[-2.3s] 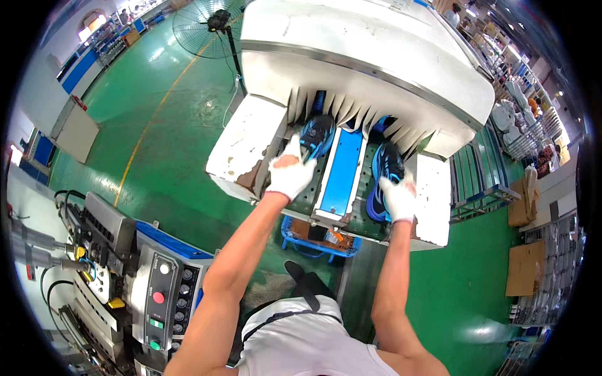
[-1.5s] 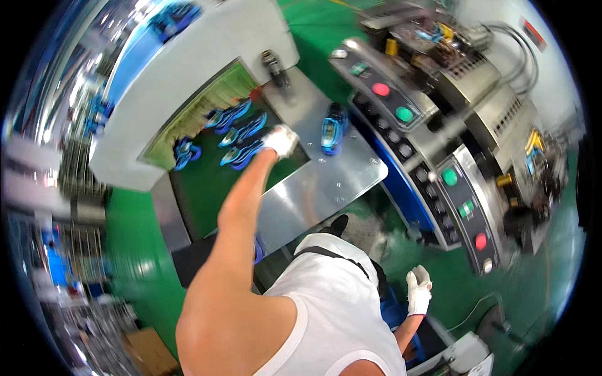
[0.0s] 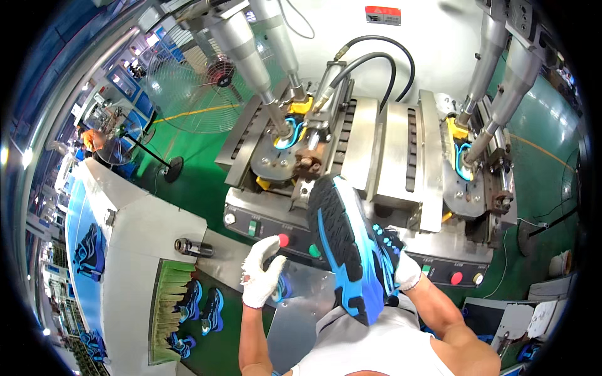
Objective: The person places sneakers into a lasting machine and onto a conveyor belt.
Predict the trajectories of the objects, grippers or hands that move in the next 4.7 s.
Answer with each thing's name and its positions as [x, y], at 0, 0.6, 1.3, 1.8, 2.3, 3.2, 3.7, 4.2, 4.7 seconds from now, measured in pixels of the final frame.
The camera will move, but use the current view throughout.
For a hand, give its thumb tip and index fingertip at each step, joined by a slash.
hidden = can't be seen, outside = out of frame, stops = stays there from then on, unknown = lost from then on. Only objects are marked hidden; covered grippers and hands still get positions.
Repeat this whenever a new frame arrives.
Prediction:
black and blue sneaker: [356, 249] [385, 214] [388, 225] [396, 234] [291, 155] [287, 145] stops
black and blue sneaker: [289, 133] [289, 133] [289, 133] [301, 142] [237, 236] [269, 335] [266, 339] [268, 332] [265, 319]
left hand: [284, 260]/[276, 240] [291, 260]/[283, 241] [285, 170]/[290, 151] [301, 138]/[295, 122] [237, 257]/[220, 243] [284, 334]/[269, 338] [285, 349]/[266, 338] [256, 321]/[260, 320] [255, 310]/[261, 310]
right hand: [389, 270]/[363, 235] [415, 247]/[404, 237] [402, 258]/[405, 261] [405, 267]/[408, 247] [293, 145]/[291, 142] [295, 213]/[292, 181] [311, 310]/[303, 283] [277, 333]/[278, 327] [280, 325]/[277, 313]

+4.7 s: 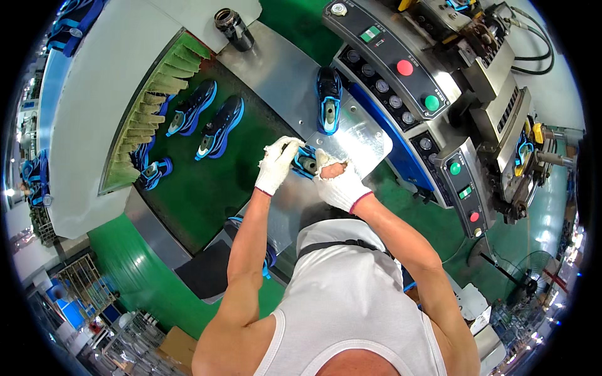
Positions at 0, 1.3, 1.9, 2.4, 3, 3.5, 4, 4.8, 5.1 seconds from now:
black and blue sneaker: [306, 162] [313, 162] [327, 175] stops
black and blue sneaker: [155, 173] [201, 191] [473, 140] [500, 253] [539, 194] [511, 145] [540, 154] stops
black and blue sneaker: [523, 155] [523, 155] [523, 155] [512, 138] [509, 147] [275, 222] [298, 172] [302, 185] [302, 185]
black and blue sneaker: [220, 128] [220, 128] [220, 128] [220, 128] [220, 128] [220, 128] [220, 128] [240, 141] [332, 132]
left hand: [296, 145]/[302, 147] [182, 193]/[184, 192] [455, 173]/[459, 170] [519, 151]/[512, 123] [493, 160]/[487, 145] [285, 230]/[260, 235] [315, 193]/[291, 185] [241, 146]/[229, 138] [299, 164]/[292, 132]
right hand: [324, 177]/[325, 159] [333, 193]/[343, 158] [417, 185]/[430, 160] [473, 273]/[477, 257] [521, 200]/[521, 194] [508, 134]/[510, 141] [467, 156]/[490, 144] [373, 181]/[389, 155] [380, 164]/[370, 147]

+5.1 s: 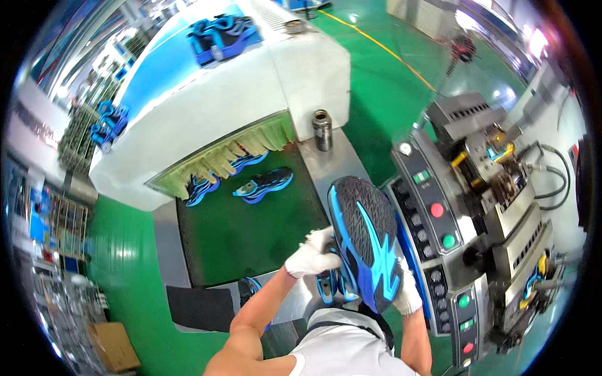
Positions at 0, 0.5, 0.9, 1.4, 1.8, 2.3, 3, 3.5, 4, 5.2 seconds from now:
black and blue sneaker: [496, 150] [496, 150] [496, 150] [496, 150] [496, 150] [496, 150] [497, 164] [514, 146] [316, 239] [278, 279]
black and blue sneaker: [370, 216] [370, 216] [370, 216] [365, 210] [150, 75] [178, 53] [178, 53] [178, 53] [178, 53] hidden
black and blue sneaker: [325, 284] [325, 284] [325, 284] [325, 284] [325, 284] [325, 284] [325, 284] [325, 284] [325, 284] [325, 267]
black and blue sneaker: [365, 243] [475, 280] [492, 285] [490, 286] [453, 254] [470, 263] [456, 317] [499, 262] [485, 176] [495, 157]
left hand: [336, 255]/[340, 231] [386, 236]/[385, 225] [378, 225]/[362, 207] [360, 228]/[350, 226] [162, 83]/[144, 97] [268, 95]/[261, 84] [484, 173]/[484, 144] [492, 153]/[488, 122] [303, 261]/[279, 245] [290, 296]/[281, 306]
right hand: [392, 276]/[388, 262] [481, 297]/[475, 280] [480, 322]/[480, 303] [492, 319]/[490, 299] [478, 282]/[463, 258] [481, 297]/[471, 271] [441, 348]/[452, 336] [485, 291]/[484, 285] [479, 164]/[480, 166] [327, 290]/[340, 264]

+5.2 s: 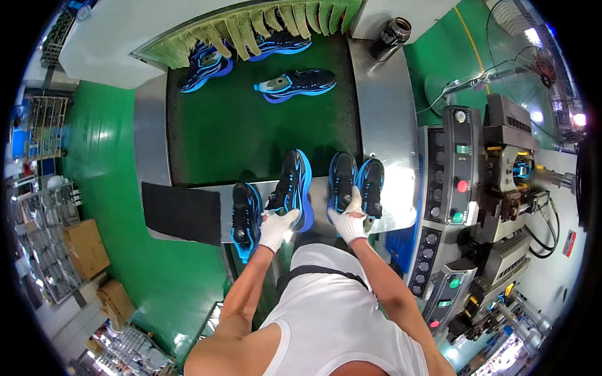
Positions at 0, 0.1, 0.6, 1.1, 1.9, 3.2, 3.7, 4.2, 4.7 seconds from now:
black and blue sneaker: [293, 190] [286, 185] [374, 206] [371, 371] outside stops
black and blue sneaker: [499, 302] [499, 302] [499, 302] [499, 302] [499, 302] [499, 302] [499, 302] [490, 291] [496, 291]
black and blue sneaker: [342, 185] [340, 181] [394, 252] outside outside stops
black and blue sneaker: [205, 70] [205, 70] [205, 70] [205, 70] [205, 70] [229, 121] [462, 263] [412, 351] [438, 345]
left hand: [298, 211]/[283, 218] [292, 207]/[276, 215] [342, 230]/[326, 220] [360, 361]/[376, 353] [363, 340]/[367, 336] [223, 118]/[220, 115] [440, 295]/[453, 292] [486, 291]/[498, 271] [498, 280]/[501, 266]
right hand: [336, 210]/[357, 186] [330, 200]/[354, 185] [378, 271]/[383, 261] outside [354, 368]/[355, 368] [380, 242]/[396, 227] [409, 276]/[422, 267] [391, 351]/[389, 344] [417, 348]/[419, 344]

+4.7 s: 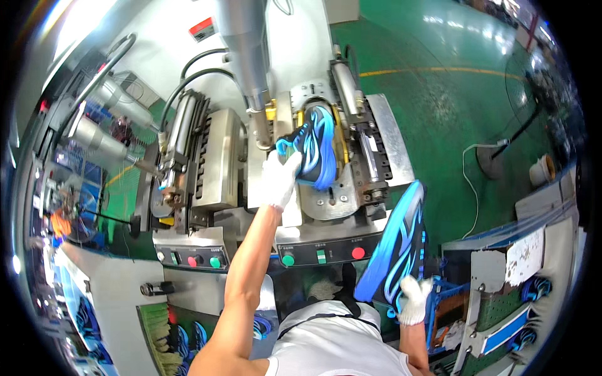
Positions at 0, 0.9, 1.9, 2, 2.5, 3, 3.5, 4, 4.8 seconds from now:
black and blue sneaker: [310, 149] [235, 329] stops
black and blue sneaker: [166, 176] [166, 176] [166, 176] [166, 176] [166, 176] [166, 176] [166, 176] [166, 176] [143, 232]
black and blue sneaker: [198, 338] [198, 338] [198, 338] [198, 338] [198, 338] [202, 336] [193, 326] [206, 240] [173, 210]
black and blue sneaker: [395, 249] [328, 141] [317, 134] stops
left hand: [294, 157]/[283, 154] [252, 329]/[236, 337] outside outside outside [210, 337]/[203, 338] [189, 332]/[189, 323] [177, 202]/[172, 191] [150, 245]/[136, 239]
right hand: [401, 279]/[406, 264] [324, 136]/[331, 125] [284, 280]/[281, 254] [279, 278]/[277, 254] [312, 281]/[314, 259] [304, 312]/[308, 290] [221, 311]/[220, 312] [240, 262]/[227, 228] [198, 214]/[202, 206]

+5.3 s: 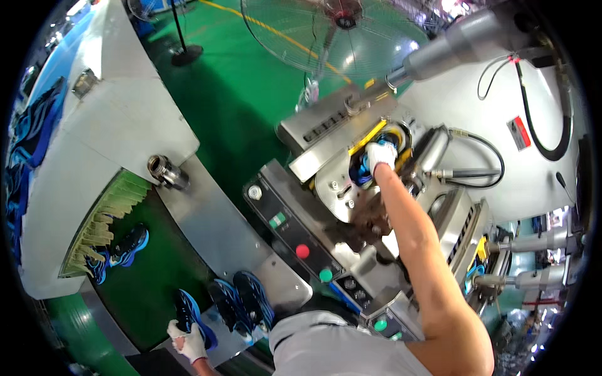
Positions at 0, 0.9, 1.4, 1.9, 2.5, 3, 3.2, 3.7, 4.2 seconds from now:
black and blue sneaker: [230, 308] [230, 308] [224, 307] outside hidden outside hidden hidden hidden
black and blue sneaker: [194, 318] [208, 309] [179, 326] [180, 339] outside outside outside hidden hidden
black and blue sneaker: [374, 160] [350, 171] [350, 171] [350, 171] [350, 171] [350, 171] [350, 171] [350, 171] hidden
black and blue sneaker: [97, 266] [97, 266] [97, 266] [97, 266] [97, 266] [97, 266] [97, 266] [97, 266] [73, 303]
left hand: [195, 328]/[176, 323] [225, 325]/[214, 323] [189, 338]/[187, 339] [181, 361]/[163, 339] outside outside outside [70, 317]/[68, 321] [63, 307]/[62, 305]
right hand: [366, 148]/[372, 149] [296, 275]/[309, 238] [229, 317]/[236, 294] outside/[238, 362] unknown

